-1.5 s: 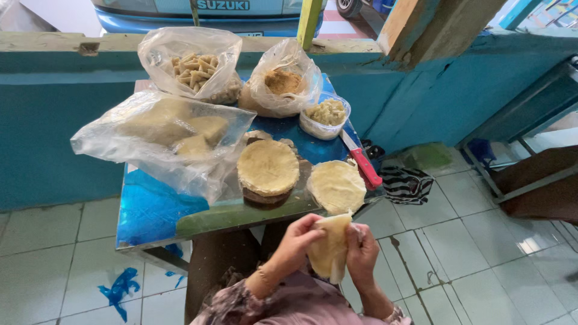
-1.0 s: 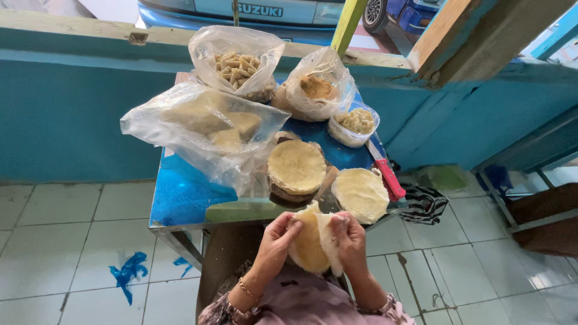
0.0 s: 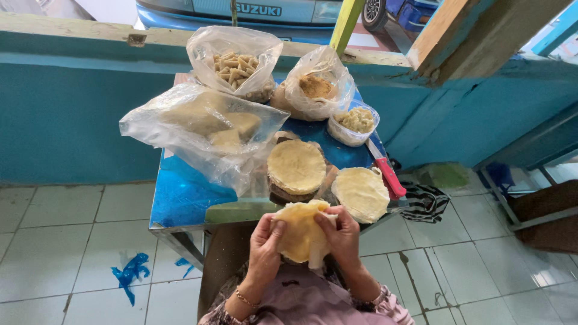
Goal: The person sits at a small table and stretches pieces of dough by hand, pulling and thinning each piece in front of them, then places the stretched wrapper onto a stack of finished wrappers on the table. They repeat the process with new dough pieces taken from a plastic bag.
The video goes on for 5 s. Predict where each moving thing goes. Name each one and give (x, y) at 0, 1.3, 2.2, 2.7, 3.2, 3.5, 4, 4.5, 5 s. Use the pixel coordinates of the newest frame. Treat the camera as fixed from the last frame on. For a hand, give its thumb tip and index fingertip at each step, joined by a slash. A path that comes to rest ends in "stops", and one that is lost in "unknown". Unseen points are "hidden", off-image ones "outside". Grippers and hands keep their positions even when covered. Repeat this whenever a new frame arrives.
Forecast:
bunch of round yellow dough wrappers: (299, 232) (240, 212) (252, 219) (259, 223) (294, 244) (293, 245) (291, 243) (286, 235) (289, 229)
thin round dough wrapper: (319, 240) (321, 169) (298, 166) (304, 167) (321, 126) (299, 163) stops
left hand: (282, 223)/(286, 219) (217, 208)/(221, 204) (233, 210)/(240, 205) (243, 212)/(248, 208) (285, 228)/(289, 226) (288, 227)/(291, 229) (282, 225)/(286, 225) (267, 218)/(277, 212) (276, 223)/(285, 212)
right hand: (317, 215)/(322, 215) (321, 151)/(323, 156) (308, 148)/(312, 148) (323, 147)/(318, 150) (320, 137)/(319, 133) (306, 185)/(296, 174) (299, 191)/(296, 179) (310, 203)/(313, 195) (288, 263)/(297, 241)

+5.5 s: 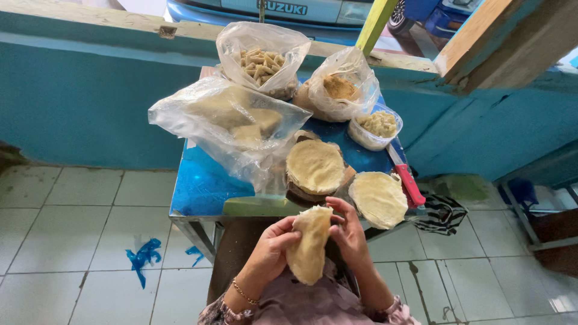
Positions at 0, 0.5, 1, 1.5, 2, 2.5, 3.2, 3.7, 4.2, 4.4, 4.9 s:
bunch of round yellow dough wrappers: (309, 244) (328, 233) (333, 233) (313, 226) (313, 239) (309, 238) (308, 240) (308, 248) (304, 233) (309, 245) (308, 237)
thin round dough wrapper: hidden hidden hidden hidden hidden hidden (327, 240) (328, 256) (327, 242) (323, 257) (318, 246)
left hand: (298, 234)/(307, 220) (301, 240)/(313, 229) (310, 244)/(319, 242) (313, 248)/(314, 245) (302, 232)/(304, 230) (308, 239)/(308, 235) (300, 231)/(305, 232) (308, 245)/(309, 239) (305, 234)/(303, 227) (306, 241)/(307, 234) (302, 245)/(297, 242)
right hand: (330, 228)/(333, 204) (353, 210)/(345, 208) (360, 212)/(356, 212) (316, 250)/(324, 237) (326, 237)/(323, 235) (336, 229)/(320, 226) (333, 227)/(331, 226) (323, 229)/(331, 227) (311, 239)/(323, 227) (313, 235)/(320, 232) (319, 228)/(322, 223)

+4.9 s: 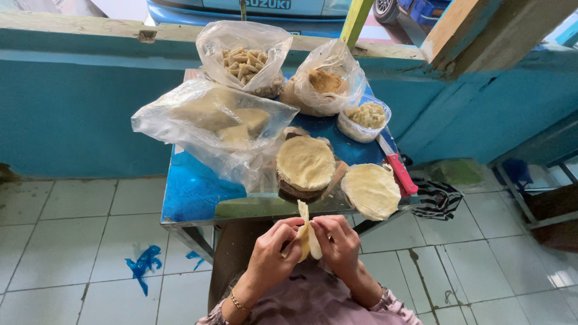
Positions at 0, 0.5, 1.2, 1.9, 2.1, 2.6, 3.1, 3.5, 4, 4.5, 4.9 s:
bunch of round yellow dough wrappers: (304, 234) (304, 244) (302, 241) (305, 239) (300, 255) (301, 234) (277, 235) (233, 229) (237, 227) (241, 229) (247, 230)
thin round dough wrapper: (314, 242) (321, 252) (316, 247) (310, 239) (310, 260) (306, 234) (316, 231) (343, 219) (304, 160) stops
left hand: (298, 242)/(293, 239) (294, 239)/(297, 231) (298, 230)/(302, 227) (300, 233)/(299, 228) (304, 236)/(295, 222) (300, 232)/(298, 226) (260, 216)/(263, 213) (219, 209)/(221, 204) (225, 209)/(229, 206) (230, 209)/(233, 206) (240, 208)/(244, 205)
right hand: (314, 223)/(318, 219) (316, 224)/(322, 223) (307, 230)/(312, 224) (305, 229)/(309, 221) (308, 226)/(310, 222) (303, 233)/(303, 225) (322, 218)/(321, 215) (342, 192)/(333, 188) (304, 177)/(302, 171) (324, 185)/(317, 174) (316, 197)/(316, 173)

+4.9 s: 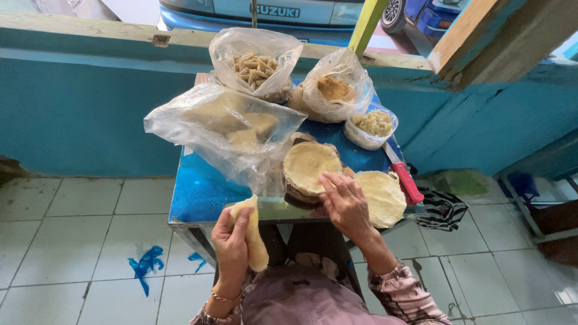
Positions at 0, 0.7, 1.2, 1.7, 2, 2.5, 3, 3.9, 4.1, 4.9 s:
bunch of round yellow dough wrappers: (251, 233) (313, 227) (317, 224) (319, 251) (320, 257) (312, 237) (325, 229) (309, 231) (306, 230) (308, 243)
left hand: (245, 211)/(249, 208) (285, 231)/(298, 216) (301, 235)/(303, 210) (292, 231)/(303, 234) (301, 240)/(306, 239) (284, 218)/(297, 214) (304, 229)/(292, 201) (276, 224)/(307, 203) (293, 241)/(301, 205) (298, 230)/(318, 213)
right hand: (321, 203)/(322, 179) (335, 205)/(327, 204) (342, 208)/(336, 200) (332, 230)/(329, 235) (327, 230)/(323, 232) (330, 215)/(329, 208) (343, 209)/(341, 200) (297, 261)/(305, 251) (298, 256)/(303, 249) (311, 237)/(310, 237)

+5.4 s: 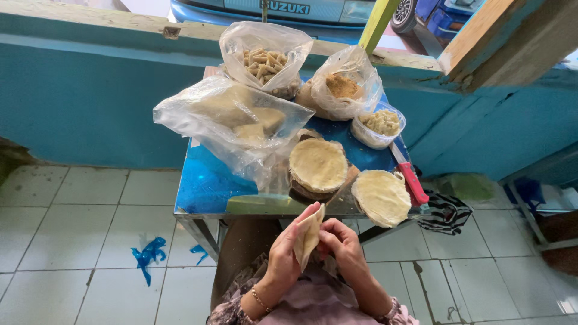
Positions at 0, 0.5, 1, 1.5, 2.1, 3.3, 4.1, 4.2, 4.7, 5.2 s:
bunch of round yellow dough wrappers: (309, 236) (313, 238) (312, 238) (315, 231) (326, 234) (396, 227) (372, 232) (362, 232) (337, 242) (338, 225)
thin round dough wrapper: hidden (306, 237) (306, 236) (309, 231) (299, 240) (321, 162) stops
left hand: (294, 225)/(315, 208) (297, 222)/(311, 207) (305, 228)/(308, 219) (309, 232)/(309, 214) (288, 219)/(292, 220) (322, 172)/(322, 171) (302, 192)/(307, 180) (306, 195)/(311, 186) (319, 230)/(322, 226) (302, 220)/(315, 211)
right hand: (323, 231)/(319, 234) (322, 234)/(325, 240) (325, 228)/(324, 217) (329, 229)/(330, 228) (340, 217)/(333, 221) (417, 216)/(409, 219) (389, 213)/(382, 216) (378, 212)/(369, 215) (354, 213)/(346, 212) (334, 221)/(330, 225)

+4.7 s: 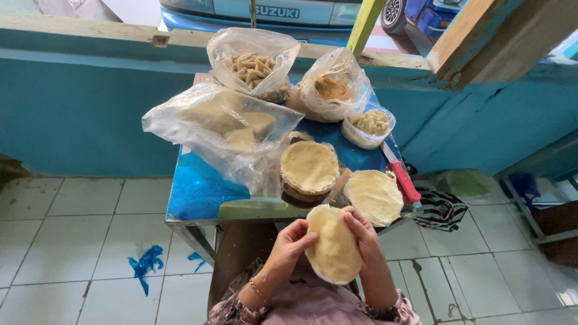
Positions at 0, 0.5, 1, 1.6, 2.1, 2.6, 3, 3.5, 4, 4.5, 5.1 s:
bunch of round yellow dough wrappers: (332, 244) (333, 226) (309, 241) (303, 239) (297, 235) (314, 236) (307, 240) (314, 245) (308, 241) stops
left hand: (315, 232)/(318, 228) (297, 223)/(310, 213) (280, 211)/(319, 202) (271, 208)/(313, 200) (264, 208)/(304, 199) (299, 227)/(304, 221) (303, 227)/(305, 223) (305, 230)/(307, 231) (313, 238)/(315, 238) (304, 231)/(306, 232) (304, 229)/(302, 228)
right hand: (349, 214)/(341, 213) (329, 223)/(325, 226) (313, 247)/(314, 240) (338, 225)/(336, 218) (333, 231)/(328, 233) (341, 229)/(339, 230) (336, 223)/(340, 219) (319, 233)/(320, 227) (319, 236)/(318, 233) (328, 229)/(323, 229) (329, 226)/(322, 226)

